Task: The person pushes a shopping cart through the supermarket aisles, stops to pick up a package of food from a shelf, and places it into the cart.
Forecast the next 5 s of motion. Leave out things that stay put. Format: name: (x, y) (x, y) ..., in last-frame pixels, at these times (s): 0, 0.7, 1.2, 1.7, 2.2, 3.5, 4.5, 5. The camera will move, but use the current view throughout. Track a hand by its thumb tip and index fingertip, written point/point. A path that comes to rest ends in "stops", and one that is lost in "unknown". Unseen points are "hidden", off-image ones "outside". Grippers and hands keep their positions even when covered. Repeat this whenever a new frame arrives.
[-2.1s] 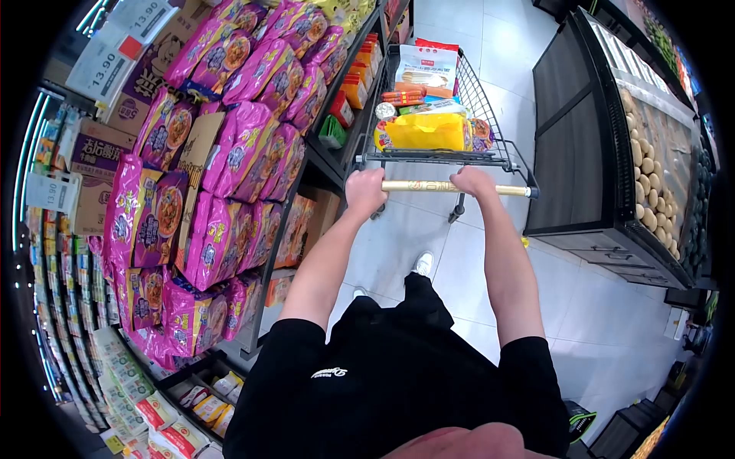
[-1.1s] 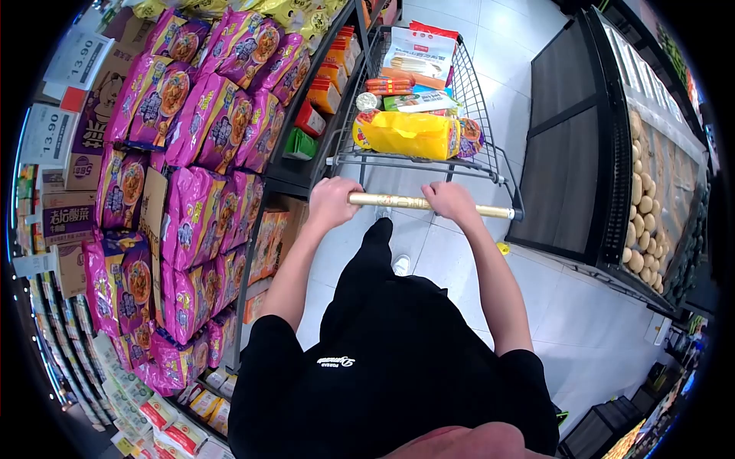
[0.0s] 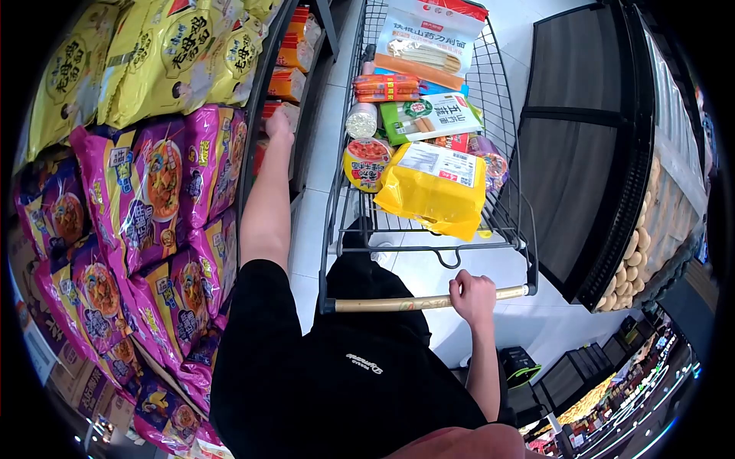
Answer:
wire shopping cart: (425, 155) (428, 159) (430, 159) (429, 158) (423, 156) (437, 166) (453, 191) (463, 190)
orange noodle package: (271, 112) (271, 116) (269, 117) (275, 123) (279, 126) (306, 147) (330, 92) (420, 53)
left hand: (279, 106)/(272, 110) (271, 113)/(279, 100) (264, 111)/(266, 99) (269, 124)/(269, 124) (273, 127)/(283, 124) (294, 160)/(295, 168) (351, 71)/(316, 80) (474, 51)/(448, 38)

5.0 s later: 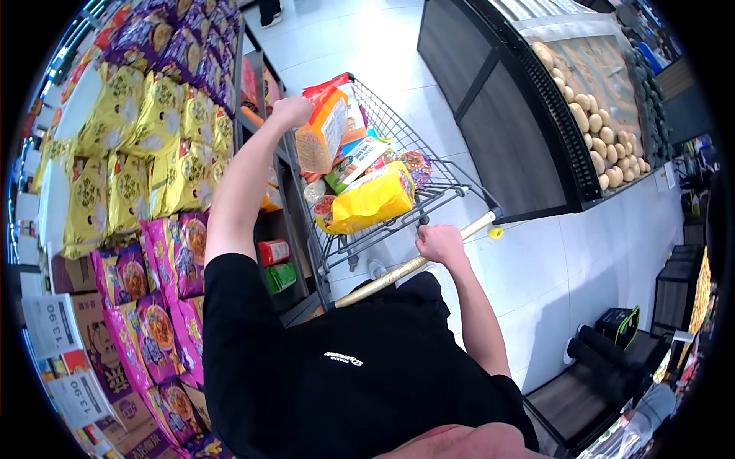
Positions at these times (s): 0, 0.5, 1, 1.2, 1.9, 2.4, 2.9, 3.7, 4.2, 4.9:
wire shopping cart: (370, 178) (365, 170) (369, 168) (384, 173) (393, 189) (388, 228) (387, 287) (398, 320) (414, 325) (439, 343)
orange noodle package: (323, 131) (360, 139) (352, 147) (363, 157) stops
left hand: (313, 107)/(303, 111) (338, 147)/(336, 149) (362, 167)/(355, 165) (379, 195)/(372, 194) (369, 276)/(362, 287) (361, 300)/(360, 304) (382, 343)/(381, 345) (397, 355)/(398, 357) (406, 365)/(402, 364) (440, 393)/(428, 393)
right hand: (421, 239)/(428, 241) (420, 241)/(428, 242) (417, 241)/(425, 242) (421, 244)/(428, 240) (467, 212)/(470, 216) (471, 239)/(473, 237) (489, 279)/(491, 276) (518, 322)/(513, 314) (516, 333)/(517, 320) (507, 356)/(506, 354)

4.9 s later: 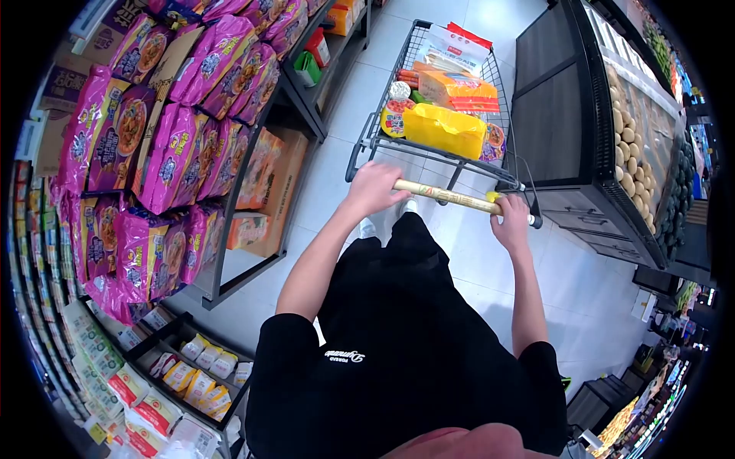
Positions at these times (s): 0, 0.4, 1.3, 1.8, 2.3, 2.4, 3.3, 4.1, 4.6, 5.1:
wire shopping cart: (446, 117) (460, 136) (469, 152) (443, 153) (417, 146) (419, 146) (467, 92) (504, 63) (505, 41) (507, 13)
left hand: (409, 193)/(394, 186) (404, 200)/(388, 208) (391, 217)/(379, 225) (372, 214)/(362, 220) (339, 193)/(333, 198) (336, 187)/(329, 194) (378, 114)/(370, 118) (430, 71)/(422, 77) (439, 42)/(431, 46) (453, 8)/(445, 12)
right hand: (495, 216)/(498, 206) (483, 245)/(484, 243) (474, 266)/(473, 263) (455, 262)/(457, 259) (427, 254)/(429, 249) (425, 251)/(429, 247) (464, 177)/(469, 173) (505, 130)/(510, 126) (507, 97)/(511, 93) (511, 59)/(515, 55)

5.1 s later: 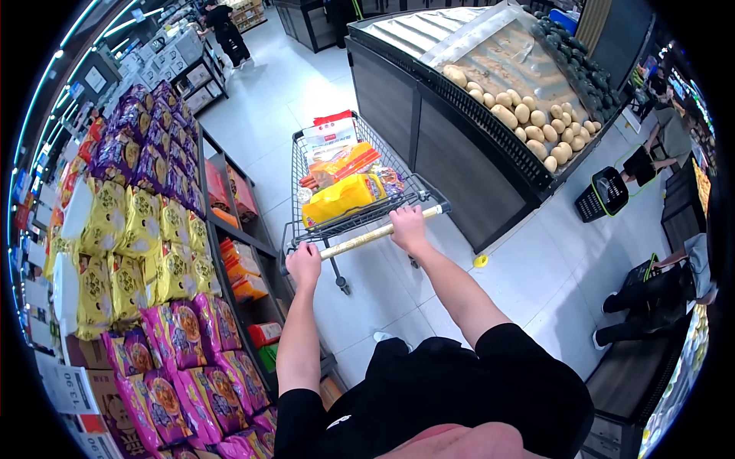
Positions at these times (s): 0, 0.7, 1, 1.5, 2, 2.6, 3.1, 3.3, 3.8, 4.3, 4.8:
wire shopping cart: (347, 184) (342, 134) (344, 119) (319, 116) (279, 121) (261, 114) (255, 99) (255, 88) (253, 80) (239, 79) (228, 79)
left hand: (312, 243)/(310, 250) (312, 190)/(311, 202) (334, 170)/(333, 181) (323, 150)/(323, 160) (308, 131)/(300, 135) (283, 122)/(278, 127) (269, 106)/(265, 114) (263, 102)/(261, 111) (257, 96)/(255, 103) (247, 88)/(246, 93) (239, 83)/(239, 88)
right hand: (395, 227)/(395, 222) (383, 175)/(383, 168) (396, 144)/(395, 139) (381, 126)/(379, 122) (346, 108)/(345, 100) (325, 106)/(322, 93) (304, 95)/(302, 84) (298, 91)/(294, 82) (289, 83)/(282, 78) (276, 78)/(270, 72) (264, 73)/(259, 69)

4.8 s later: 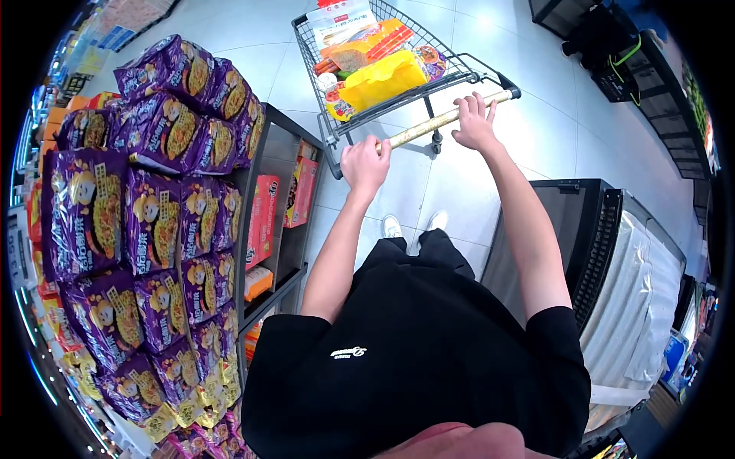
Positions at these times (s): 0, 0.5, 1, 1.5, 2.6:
wire shopping cart: (374, 73) (375, 23) outside outside outside
left hand: (386, 141)/(378, 150) (393, 79)/(386, 88) (401, 34)/(397, 43) outside outside
right hand: (459, 131)/(457, 103) (452, 68)/(445, 45) (444, 18)/(435, 4) outside outside

